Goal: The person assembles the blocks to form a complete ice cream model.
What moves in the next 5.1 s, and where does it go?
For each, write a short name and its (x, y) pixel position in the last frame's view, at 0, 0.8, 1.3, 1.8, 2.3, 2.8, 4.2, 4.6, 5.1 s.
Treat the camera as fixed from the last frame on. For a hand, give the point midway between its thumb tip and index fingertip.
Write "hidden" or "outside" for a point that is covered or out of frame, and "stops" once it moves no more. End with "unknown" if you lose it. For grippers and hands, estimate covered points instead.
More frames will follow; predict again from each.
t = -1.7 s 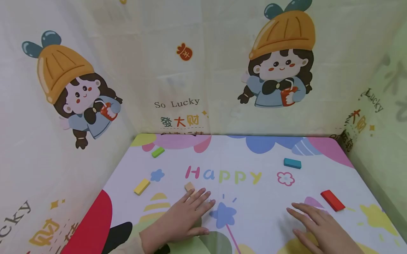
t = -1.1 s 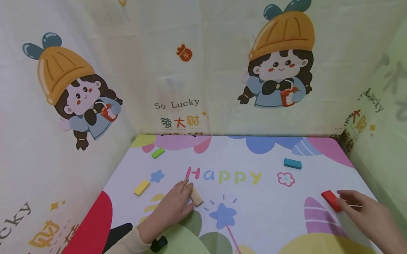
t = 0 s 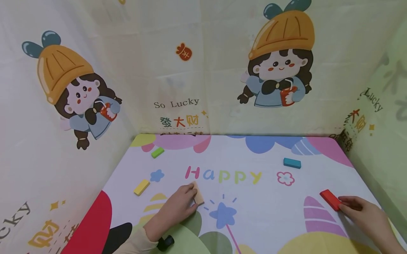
plain wooden block: (198, 193) (209, 199) (219, 203) (232, 209) (236, 213) stops
red block: (331, 200) (316, 195) (304, 192) (288, 189) (269, 187) (252, 186) (236, 191) stops
left hand: (196, 200) (208, 207) (218, 212) (231, 219) (236, 223) stops
right hand: (343, 204) (327, 199) (314, 195) (297, 193) (277, 189) (258, 187) (243, 191) stops

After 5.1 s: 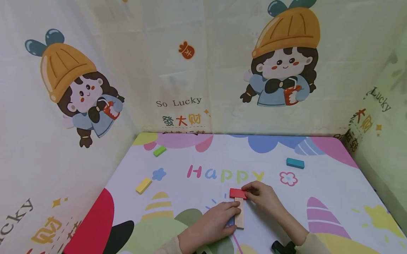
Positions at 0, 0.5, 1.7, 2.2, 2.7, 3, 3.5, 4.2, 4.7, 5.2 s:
teal blue block: (295, 163) (295, 163) (295, 163) (295, 163) (296, 163) (295, 163) (287, 164) (276, 167) (269, 168) (261, 170)
right hand: (245, 194) (257, 190) (299, 174) (312, 167) (307, 163) (305, 163) (299, 165) (286, 167) (278, 169) (270, 171)

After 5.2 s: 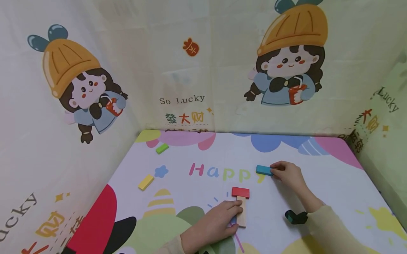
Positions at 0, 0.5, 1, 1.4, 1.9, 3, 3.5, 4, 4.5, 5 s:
teal blue block: (264, 170) (257, 172) (252, 175) (246, 178) (242, 181) stops
right hand: (273, 170) (266, 173) (259, 176) (254, 178) (250, 181) (248, 185) (248, 182) (241, 200) (240, 211) (240, 211)

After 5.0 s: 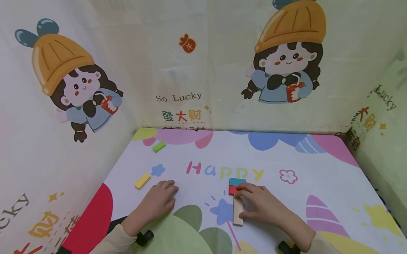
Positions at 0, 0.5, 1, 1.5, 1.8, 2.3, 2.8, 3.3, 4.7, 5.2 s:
yellow block: (142, 181) (142, 181) (142, 181) (143, 181) (144, 180) (152, 178) (160, 176) (167, 175) (195, 169) (201, 169)
left hand: (175, 196) (149, 183) (137, 188) (134, 191) (135, 192) (143, 188) (151, 185) (158, 182) (187, 174) (193, 173)

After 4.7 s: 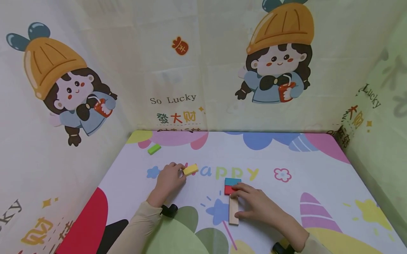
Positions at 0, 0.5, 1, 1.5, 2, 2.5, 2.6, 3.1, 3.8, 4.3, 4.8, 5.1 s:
yellow block: (190, 170) (196, 170) (204, 169) (211, 169) (217, 170) (223, 171) (224, 171) (227, 174) (233, 174) stops
left hand: (182, 175) (189, 174) (197, 173) (203, 172) (209, 173) (216, 173) (217, 174) (221, 176) (226, 176) stops

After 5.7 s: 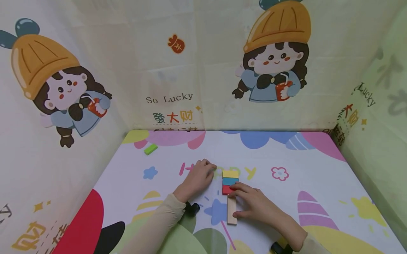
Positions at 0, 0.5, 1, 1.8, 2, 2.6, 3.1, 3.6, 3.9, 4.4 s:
green block: (151, 149) (151, 149) (151, 149) (151, 149) (151, 149) (154, 148) (159, 149) (168, 151) (176, 151) (187, 153)
left hand: (215, 172) (192, 168) (173, 159) (144, 149) (144, 150) (146, 151) (151, 150) (161, 151) (169, 152) (181, 154)

